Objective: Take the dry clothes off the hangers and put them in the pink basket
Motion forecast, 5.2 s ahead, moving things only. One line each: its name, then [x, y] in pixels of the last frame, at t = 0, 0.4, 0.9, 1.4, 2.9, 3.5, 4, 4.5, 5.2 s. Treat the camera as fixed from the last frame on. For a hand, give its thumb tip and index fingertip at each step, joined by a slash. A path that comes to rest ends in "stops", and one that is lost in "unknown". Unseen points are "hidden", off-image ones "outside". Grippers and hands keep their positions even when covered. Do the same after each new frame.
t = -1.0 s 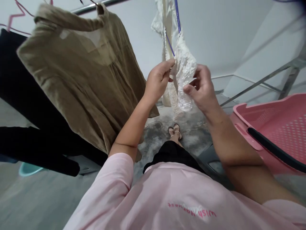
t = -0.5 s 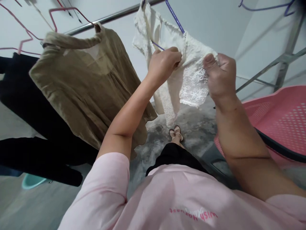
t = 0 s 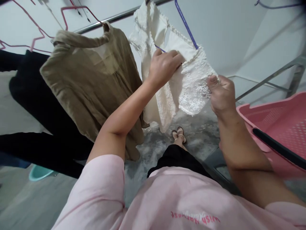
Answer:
white lace top: [175, 77] [173, 74] [179, 80] [182, 119] [188, 141] [185, 142] [176, 146] [174, 152] [178, 153]
purple hanger: [181, 29] [176, 12] outside [162, 87] [190, 116] [193, 121] [195, 125] [180, 145] [193, 113]
left hand: [182, 58]/[176, 65] [158, 43]/[153, 46] [183, 3]/outside [181, 105]/[177, 96] [185, 146]/[181, 138] [173, 146]/[171, 147] [169, 148]/[167, 144] [173, 137]/[175, 139] [178, 145]/[176, 147]
right hand: [212, 75]/[212, 88] [208, 75]/[199, 78] unknown

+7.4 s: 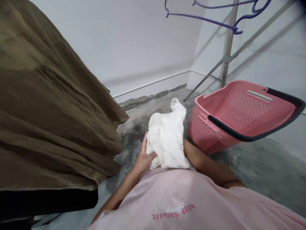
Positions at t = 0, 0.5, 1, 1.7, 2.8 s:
white lace top: [167, 137] [167, 143] [225, 109] [197, 103] [197, 103]
khaki shirt: [53, 109] [53, 109] [53, 109] [53, 109] [39, 96]
left hand: [158, 153]/[148, 135] [153, 145]/[145, 124] [156, 142]/[159, 140] outside outside

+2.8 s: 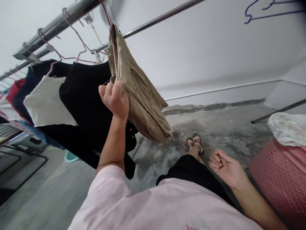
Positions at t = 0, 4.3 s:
khaki shirt: [136, 93] [251, 144]
left hand: [123, 85]/[122, 87] [159, 136]/[163, 134]
right hand: [217, 151]/[218, 156] [206, 159]/[201, 153]

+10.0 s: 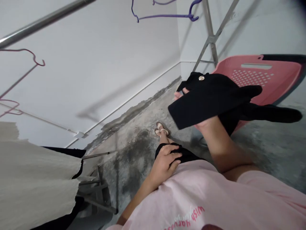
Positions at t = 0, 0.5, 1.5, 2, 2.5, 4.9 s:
black cardigan with gold buttons: [222, 101] [227, 105] hidden hidden hidden [248, 119]
white knit top: [33, 179] [33, 179] [33, 179] outside outside [177, 107]
left hand: [180, 161]/[184, 155] [178, 162]/[181, 156] outside unknown
right hand: [191, 89]/[178, 92] [206, 77]/[200, 75] [154, 140]/[158, 142] [154, 146]/[158, 147] [155, 151]/[160, 153] [186, 90]/[177, 92]

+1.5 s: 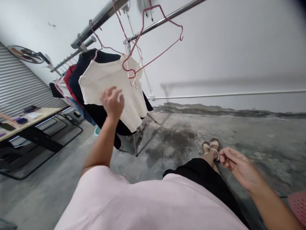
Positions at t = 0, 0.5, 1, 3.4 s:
white knit top: [117, 89] [122, 87] [127, 86] outside
right hand: [223, 150]/[221, 155] [216, 154]/[214, 159] [210, 158]/[210, 165] outside

